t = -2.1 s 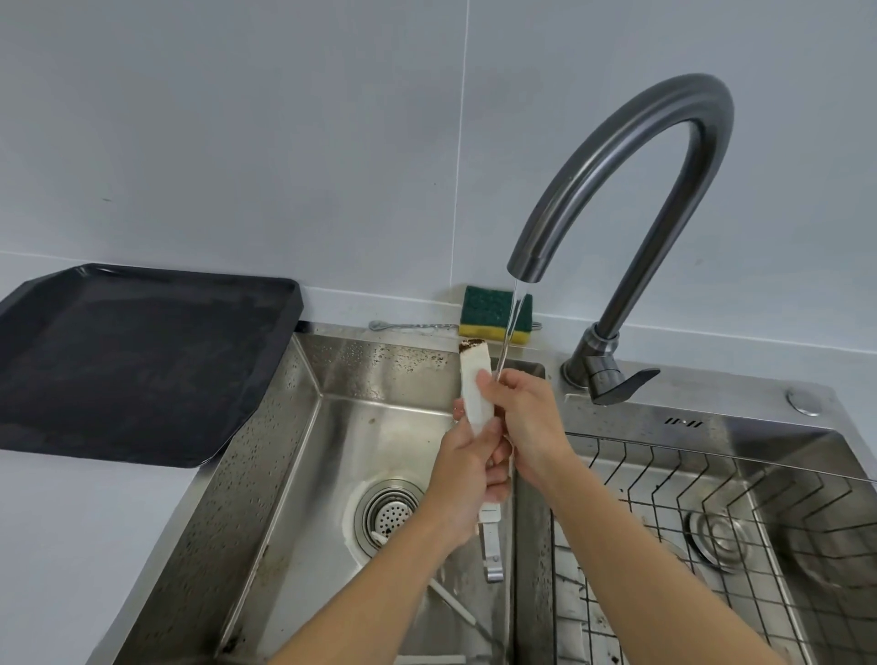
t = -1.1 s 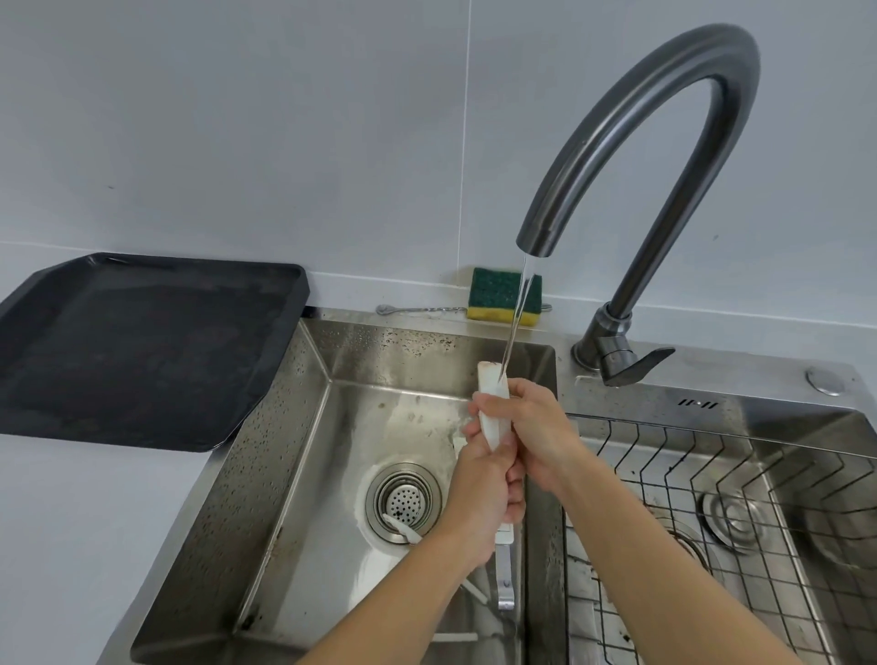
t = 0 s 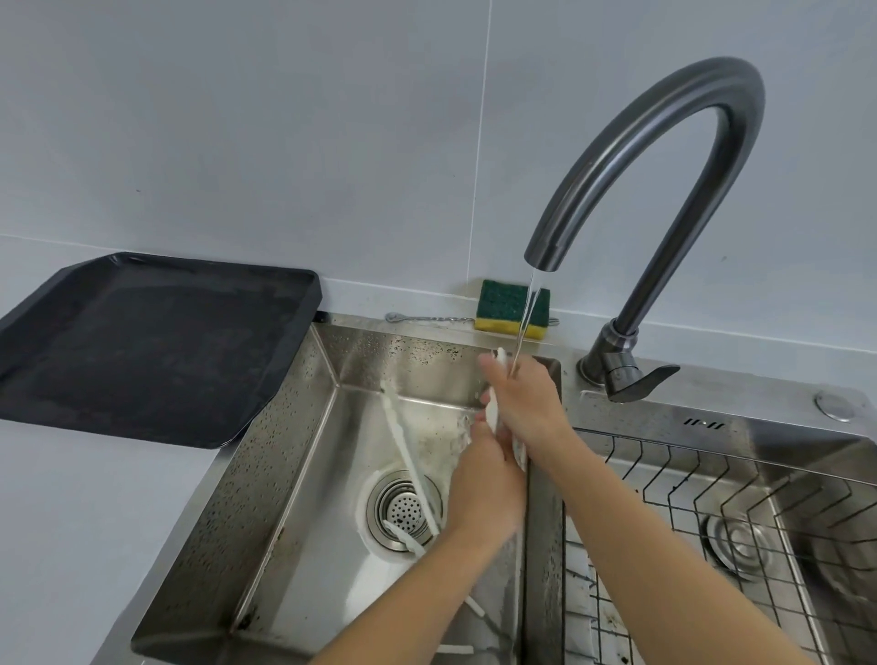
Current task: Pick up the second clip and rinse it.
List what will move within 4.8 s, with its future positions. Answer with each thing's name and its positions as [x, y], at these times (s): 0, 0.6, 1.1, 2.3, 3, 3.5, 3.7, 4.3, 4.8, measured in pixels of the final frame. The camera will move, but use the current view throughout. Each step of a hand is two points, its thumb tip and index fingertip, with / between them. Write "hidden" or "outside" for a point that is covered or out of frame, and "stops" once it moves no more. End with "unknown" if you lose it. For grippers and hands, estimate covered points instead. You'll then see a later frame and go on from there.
white tongs with metal hinge: [466, 459] [457, 432] [460, 432] [467, 472] [474, 454] [483, 440] [468, 453] [497, 466] [492, 458]
left hand: [499, 420]/[490, 418] [532, 389]/[543, 396] [464, 424]/[473, 429] [505, 457]/[509, 438] [509, 447]/[513, 448] [501, 409]/[509, 421] [469, 441]/[478, 449] [502, 459]/[515, 475] [477, 471]/[493, 478]
right hand: [471, 358]/[479, 381] [515, 399]/[508, 403] [498, 399]/[493, 382] [507, 370]/[495, 389] [501, 398]/[507, 375] [488, 388]/[487, 390] [511, 386]/[506, 373] [476, 421]/[476, 409] [469, 409]/[479, 389]

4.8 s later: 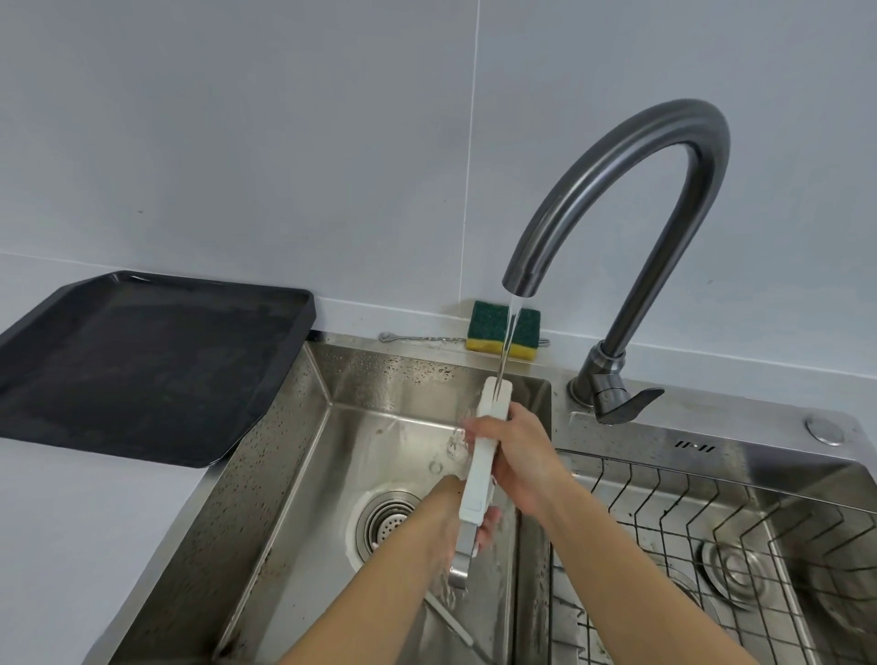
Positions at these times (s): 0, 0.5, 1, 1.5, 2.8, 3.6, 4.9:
white tongs with metal hinge: [480, 480] [487, 503] [468, 486] [460, 482] [467, 470] [497, 468] [486, 462]
left hand: [466, 492]/[481, 500] [469, 484]/[479, 494] [488, 458]/[496, 465] [481, 419]/[483, 401] [493, 462]/[492, 471] [497, 469]/[514, 471] [486, 383]/[485, 397]
right hand: [457, 429]/[467, 410] [509, 372]/[487, 395] [452, 405]/[472, 370] [498, 402]/[500, 385] [492, 390]/[491, 418] [510, 419]/[493, 425] [501, 426]/[486, 433]

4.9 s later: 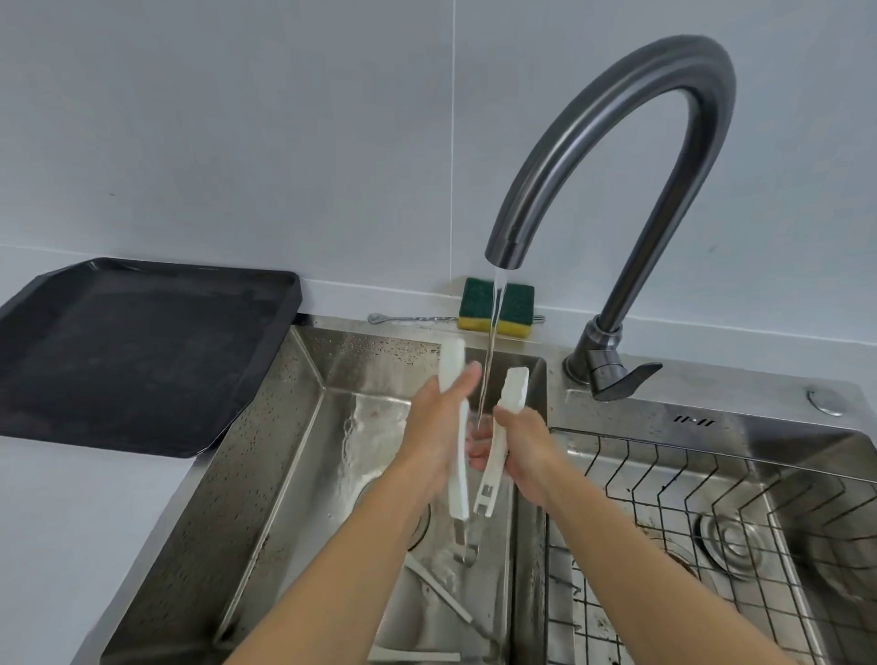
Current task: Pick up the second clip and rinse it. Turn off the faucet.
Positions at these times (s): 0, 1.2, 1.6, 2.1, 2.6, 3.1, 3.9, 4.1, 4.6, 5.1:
white tongs with metal hinge: [476, 446] [418, 562] [425, 567] [423, 556] [426, 566] [428, 541] stops
left hand: [477, 363]/[476, 377] [340, 507]/[329, 504] [416, 577]/[423, 554] [407, 596]/[411, 594] [397, 603]/[405, 600] [465, 525]/[465, 499] [641, 381]/[632, 368] [633, 374]/[641, 370] [622, 359]/[631, 362] [622, 357]/[627, 363]
right hand: [495, 406]/[480, 414] [446, 527]/[462, 538] [449, 523]/[453, 510] [459, 539]/[455, 527] [438, 550]/[451, 541] [462, 474]/[467, 455] [648, 366]/[649, 351] [649, 364]/[644, 368] [644, 345]/[641, 350] [642, 345]/[638, 357]

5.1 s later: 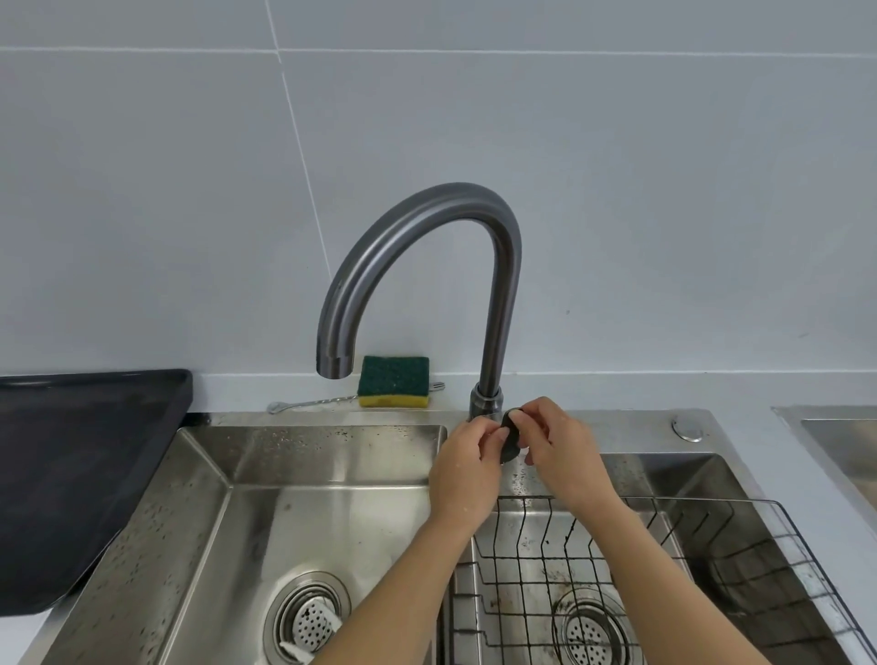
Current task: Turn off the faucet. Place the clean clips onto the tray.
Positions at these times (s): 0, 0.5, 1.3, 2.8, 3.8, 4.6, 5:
white tongs with metal hinge: [315, 639] [315, 639] [315, 639] outside outside [274, 646] [286, 651]
white tongs with metal hinge: outside outside outside outside outside [287, 648] [300, 649]
left hand: [499, 422]/[507, 426] [477, 442]/[487, 439] [271, 592]/[287, 591] outside [284, 651]/[301, 647] [281, 640]/[279, 639] [293, 638]/[304, 640]
right hand: [512, 409]/[512, 420] [515, 426]/[519, 418] [327, 556]/[334, 548] outside [315, 644]/[328, 650] [323, 630]/[325, 633] [331, 629]/[330, 645]

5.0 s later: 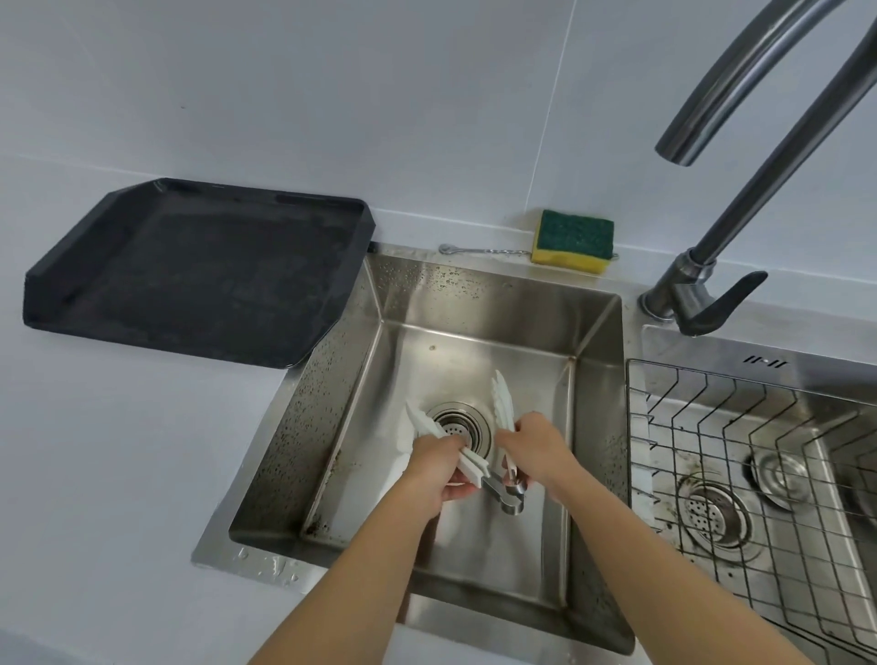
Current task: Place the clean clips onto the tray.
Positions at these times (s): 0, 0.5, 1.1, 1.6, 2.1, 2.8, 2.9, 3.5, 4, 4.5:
white tongs with metal hinge: [480, 441] [457, 369] [296, 251] [270, 241] [280, 260] [255, 232] [225, 218] [144, 252] [154, 259] [154, 262]
white tongs with metal hinge: [477, 447] [450, 381] [297, 267] [273, 256] [284, 273] [262, 275] stops
left hand: [464, 440]/[466, 445] [442, 360]/[437, 358] [283, 245]/[292, 247] [257, 244]/[268, 245] [264, 257]/[271, 260] [231, 211]/[227, 211] [207, 203]/[201, 197] [117, 234]/[118, 237] [126, 226]/[121, 224] [252, 248]/[239, 241]
right hand: [503, 439]/[510, 448] [475, 376]/[481, 384] [319, 264]/[335, 264] [288, 255]/[302, 252] [294, 271]/[310, 269] [261, 242]/[279, 240] [226, 229]/[246, 230] [142, 262]/[198, 235] [155, 258]/[192, 241] [295, 262]/[312, 271]

